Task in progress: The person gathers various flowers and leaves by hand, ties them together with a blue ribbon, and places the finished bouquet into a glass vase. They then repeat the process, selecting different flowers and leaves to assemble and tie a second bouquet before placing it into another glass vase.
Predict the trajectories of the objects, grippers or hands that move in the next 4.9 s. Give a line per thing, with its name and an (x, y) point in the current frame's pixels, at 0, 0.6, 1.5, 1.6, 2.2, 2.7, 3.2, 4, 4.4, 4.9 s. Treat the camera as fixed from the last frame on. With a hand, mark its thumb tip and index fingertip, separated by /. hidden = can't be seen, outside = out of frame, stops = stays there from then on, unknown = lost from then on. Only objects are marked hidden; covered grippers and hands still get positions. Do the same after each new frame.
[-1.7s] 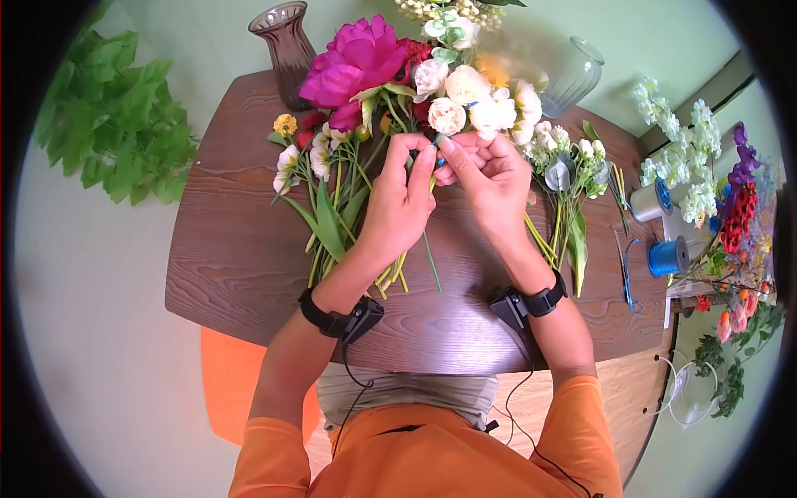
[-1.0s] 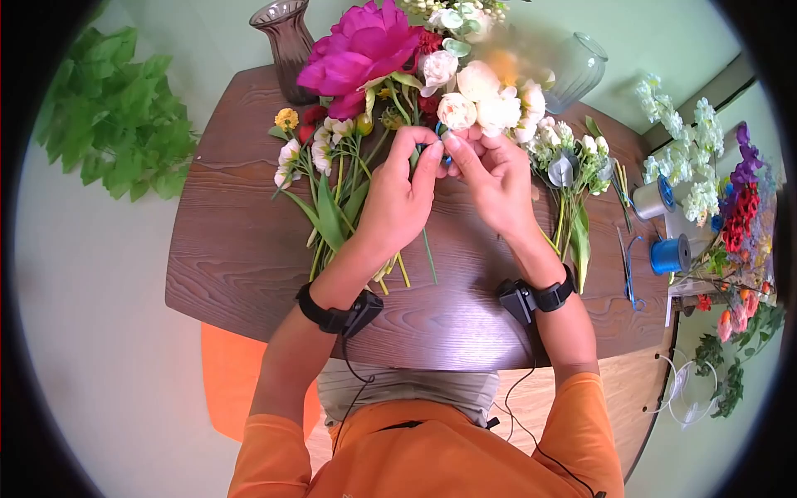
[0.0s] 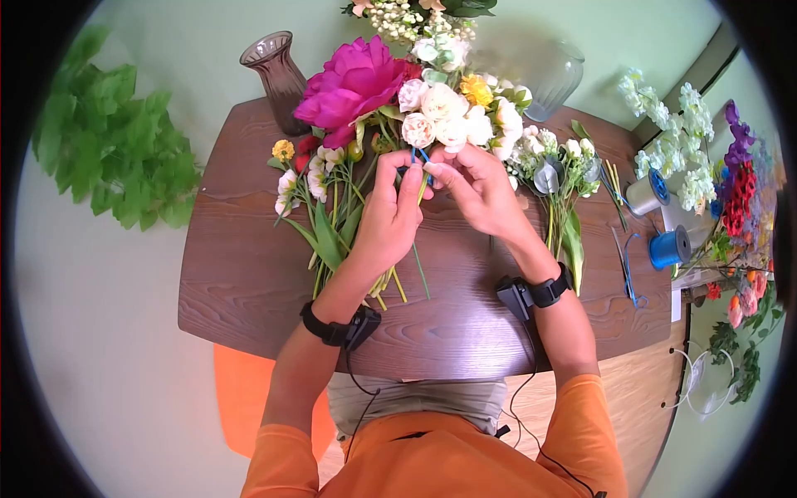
mixed bouquet with magenta peony: (405, 115) (395, 116) (403, 116) (403, 116) (409, 117) (405, 116) (401, 118) (411, 120) (414, 122) (405, 144)
blue ribbon piece: (420, 158) (404, 161) (407, 161) (409, 163) (413, 167) (413, 166) (412, 168) (427, 176) (415, 164) (404, 176)
left hand: (415, 173)/(416, 165) (404, 166)/(403, 168) (408, 169)/(408, 170) (408, 169)/(408, 171) (410, 173)/(411, 171) (410, 171)/(408, 172) (408, 170)/(409, 171) (415, 175)/(415, 176) (415, 174)/(418, 176) (407, 185)/(411, 190)
right hand: (435, 170)/(430, 166) (423, 177)/(430, 155) (428, 173)/(423, 175) (433, 171)/(424, 178) (446, 194)/(428, 178) (436, 158)/(426, 158) (437, 165)/(434, 172) (442, 178)/(433, 181) (429, 170)/(429, 179) (422, 171)/(420, 177)

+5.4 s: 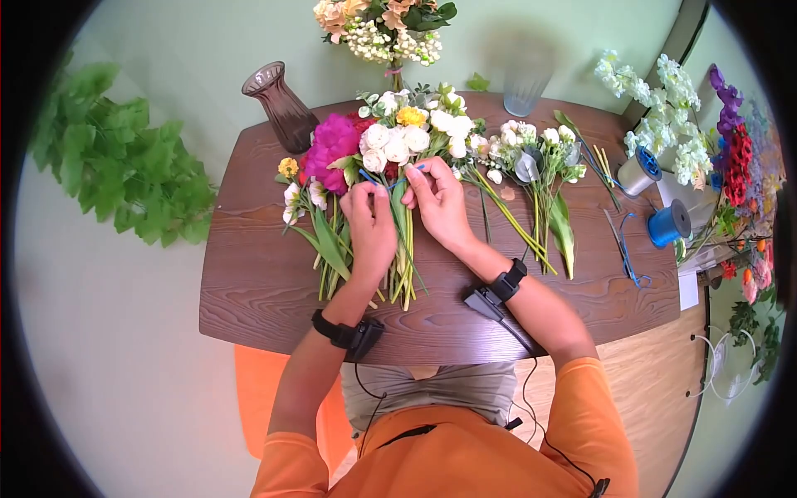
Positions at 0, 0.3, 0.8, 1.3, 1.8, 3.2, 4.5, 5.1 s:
blue ribbon piece: (389, 183) (390, 182) (390, 183) (383, 181) (395, 191) (389, 184) (387, 184) (407, 161)
left hand: (378, 190)/(371, 189) (370, 179)/(371, 181) (363, 184)/(365, 188) (352, 176)/(353, 179) (372, 178)/(369, 181) (372, 174)/(386, 184) (370, 171)/(368, 174) (404, 170)/(402, 166)
right hand: (410, 173)/(409, 178) (411, 172)/(408, 179) (422, 168)/(415, 176) (421, 163)/(413, 169) (415, 165)/(414, 177) (399, 183)/(399, 184) (397, 188)/(399, 184) (399, 193)/(398, 192)

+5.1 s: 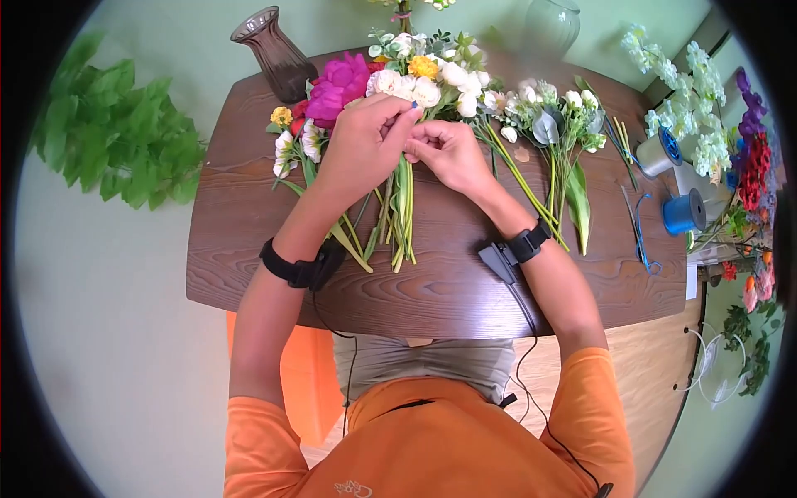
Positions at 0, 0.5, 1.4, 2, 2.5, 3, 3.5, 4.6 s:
blue ribbon piece: (413, 108) (402, 122) (385, 145) (400, 136) (390, 143) (400, 132) (397, 143) (396, 142)
left hand: (411, 116)/(407, 112) (389, 142)/(391, 132) (387, 146)/(388, 138) stops
right hand: (403, 144)/(401, 143) (404, 139)/(401, 142) (402, 138)/(404, 142) (403, 138)/(410, 136) (402, 151)/(402, 140) (409, 146)/(409, 143) (407, 151)/(411, 144) (411, 156)/(420, 146)

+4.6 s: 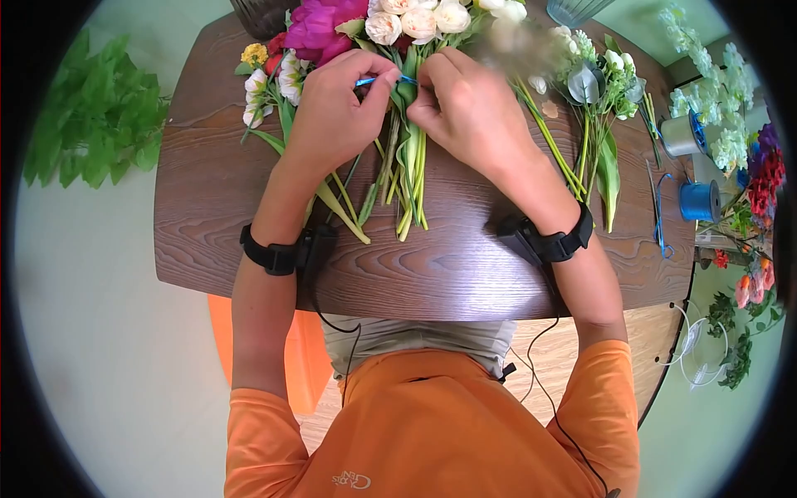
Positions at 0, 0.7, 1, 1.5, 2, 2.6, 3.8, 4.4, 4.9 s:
mixed bouquet with magenta peony: (401, 35) (401, 35) (401, 35) (401, 9) outside outside outside outside hidden
blue ribbon piece: (403, 78) (406, 75) (409, 77) (398, 68) (390, 132) hidden hidden (630, 19) hidden
smoky purple glass vase: (261, 12) (261, 12) (261, 12) (261, 12) (261, 12) (261, 12) outside (200, 6) (499, 158)
left hand: (394, 77)/(390, 73) (393, 87)/(357, 76) (447, 133)/(383, 119) (422, 102)/(407, 88) (390, 186)/(422, 204) (490, 213)/(478, 205) outside outside (554, 219)/(509, 98)
right hand: (425, 98)/(439, 85) (460, 79)/(473, 87) (459, 95)/(466, 112) (483, 92)/(503, 126) (420, 216)/(277, 151) outside outside/(474, 22) outside unknown

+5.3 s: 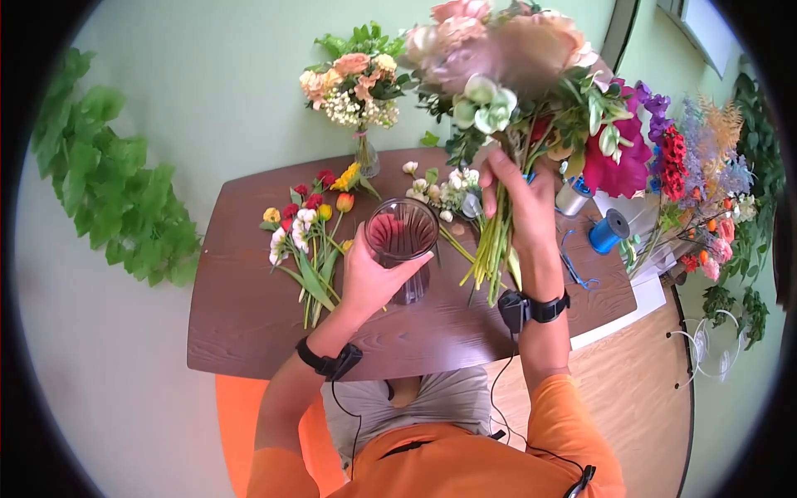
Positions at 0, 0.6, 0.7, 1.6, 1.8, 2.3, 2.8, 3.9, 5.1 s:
mixed bouquet with magenta peony: (523, 100) (527, 25) (505, 19) (413, 140) (393, 188) (394, 205) (373, 229) (214, 123) (231, 134)
blue ribbon piece: (528, 177) (496, 108) (477, 102) hidden hidden hidden hidden hidden hidden
smoky purple glass vase: (405, 249) (392, 266) (396, 267) (398, 288) (399, 302) (401, 303) hidden (252, 175) (272, 185)
left hand: (423, 257)/(395, 222) (422, 262)/(382, 197) (426, 261)/(383, 197) (420, 260)/(397, 213) (421, 270)/(407, 228) (400, 276)/(400, 245) (388, 252)/(385, 220) (243, 156)/(231, 142) (234, 158)/(243, 156)
right hand: (496, 153)/(490, 155) (448, 58)/(435, 106) (425, 59)/(414, 99) (388, 200)/(401, 159) (411, 224)/(422, 184) (422, 217)/(427, 189) (410, 208)/(408, 191) (408, 266)/(402, 247) (403, 269)/(398, 249)

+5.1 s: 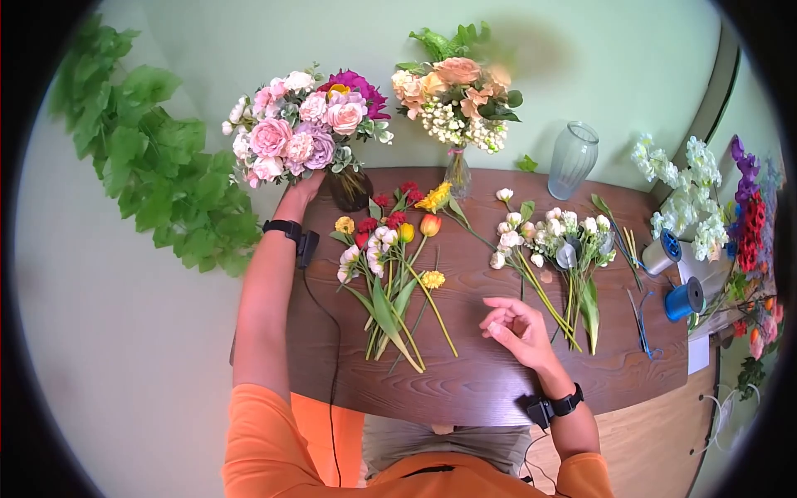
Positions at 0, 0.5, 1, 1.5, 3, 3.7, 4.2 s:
white flower sprig with gray-green leaves: (570, 255) (570, 255) (570, 255) (570, 255) (495, 248) (480, 231) (480, 231)
left hand: (306, 151)/(317, 149) (349, 156)/(341, 143) (323, 194)/(313, 188) (518, 338)/(518, 331) (487, 321)/(503, 302) (479, 297)/(491, 291) (479, 297)/(490, 291)
right hand: (489, 329)/(488, 303) (488, 332)/(487, 306) (487, 326)/(485, 310) (586, 288)/(591, 288) (492, 307)/(499, 303) (571, 281)/(580, 286) (574, 281)/(575, 291)

